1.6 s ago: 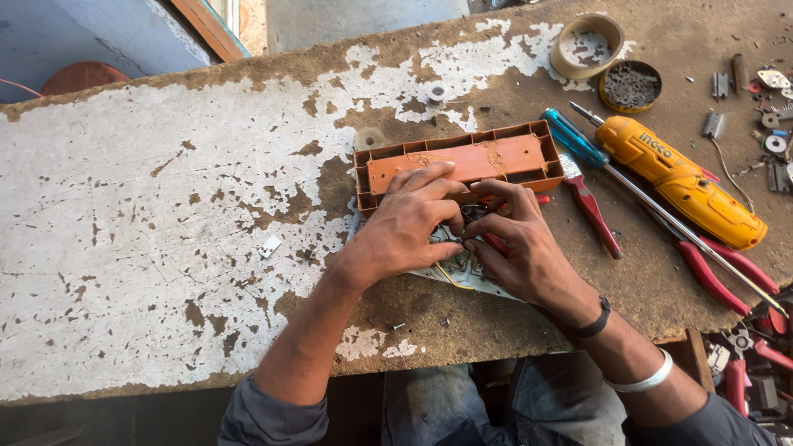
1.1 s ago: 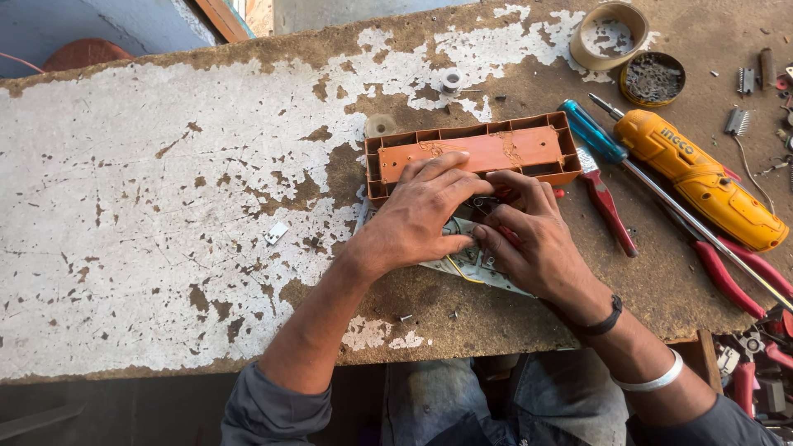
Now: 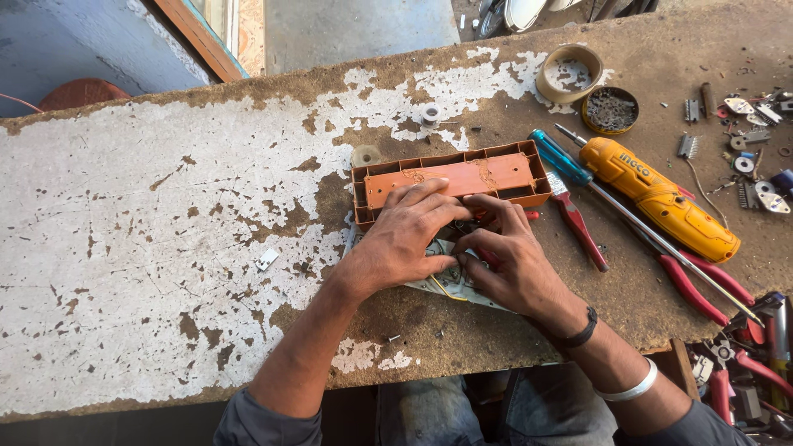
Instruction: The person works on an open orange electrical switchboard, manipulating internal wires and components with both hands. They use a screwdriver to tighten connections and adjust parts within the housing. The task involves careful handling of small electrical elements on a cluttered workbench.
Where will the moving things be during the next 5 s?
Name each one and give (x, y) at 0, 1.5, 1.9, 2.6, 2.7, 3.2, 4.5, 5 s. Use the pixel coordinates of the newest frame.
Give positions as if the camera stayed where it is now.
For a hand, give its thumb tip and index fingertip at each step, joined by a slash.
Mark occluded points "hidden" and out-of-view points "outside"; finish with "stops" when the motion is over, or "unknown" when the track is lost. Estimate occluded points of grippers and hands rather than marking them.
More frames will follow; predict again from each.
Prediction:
left hand: (455, 268)/(467, 215) (454, 266)/(456, 234) (452, 262)/(441, 251) (451, 262)/(448, 249) (450, 262)/(447, 250) (454, 264)/(449, 252) (461, 243)/(448, 230) (447, 256)/(445, 254)
right hand: (462, 262)/(460, 254) (461, 256)/(464, 252) (465, 257)/(466, 251) (467, 253)/(467, 249) (467, 252)/(468, 248) (468, 257)/(468, 249) (468, 275)/(466, 260) (461, 279)/(463, 254)

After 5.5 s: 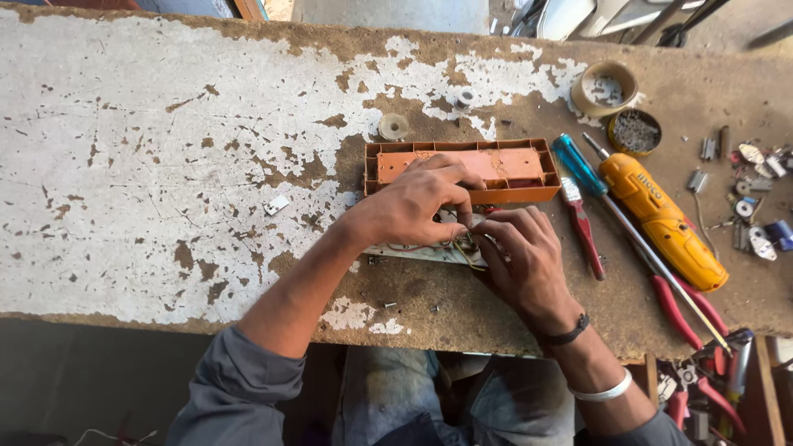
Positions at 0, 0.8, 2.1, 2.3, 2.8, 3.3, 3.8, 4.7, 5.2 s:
orange plastic switchboard housing: (460, 171) (463, 176) (476, 167) stops
left hand: (460, 234)/(456, 227) (476, 236)/(470, 228) (479, 242)/(477, 230) (479, 244)/(473, 233) (482, 248)/(472, 235) (478, 240)/(477, 227) (478, 241)/(471, 232) (478, 238)/(476, 229) (478, 238)/(469, 231)
right hand: (476, 241)/(478, 226) (485, 238)/(490, 228) (485, 241)/(496, 232) (485, 241)/(500, 236) (485, 239)/(499, 242) (486, 240)/(496, 223) stops

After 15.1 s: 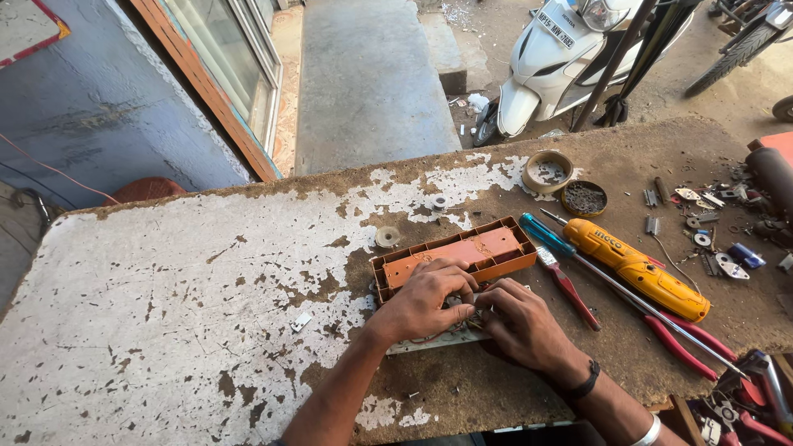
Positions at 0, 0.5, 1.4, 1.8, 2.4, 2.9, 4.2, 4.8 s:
left hand: (474, 317)/(471, 304) (475, 315)/(472, 301) (475, 315)/(471, 301) (474, 308)/(470, 300) (471, 300)/(473, 290) (471, 301)/(468, 295) (472, 313)/(467, 300) (472, 321)/(470, 309)
right hand: (486, 318)/(480, 304) (488, 322)/(482, 304) (484, 312)/(481, 302) (484, 310)/(481, 302) (497, 305)/(489, 291) (494, 310)/(482, 298) stops

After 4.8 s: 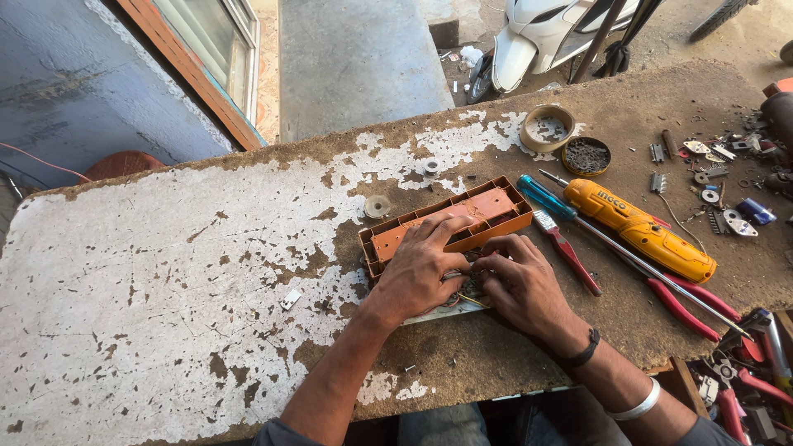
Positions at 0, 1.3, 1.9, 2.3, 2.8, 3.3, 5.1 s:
left hand: (466, 289)/(464, 277) (466, 290)/(466, 276) (468, 288)/(459, 271) (467, 288)/(458, 272) (468, 288)/(457, 273) (465, 287)/(456, 272) (446, 281)/(455, 264)

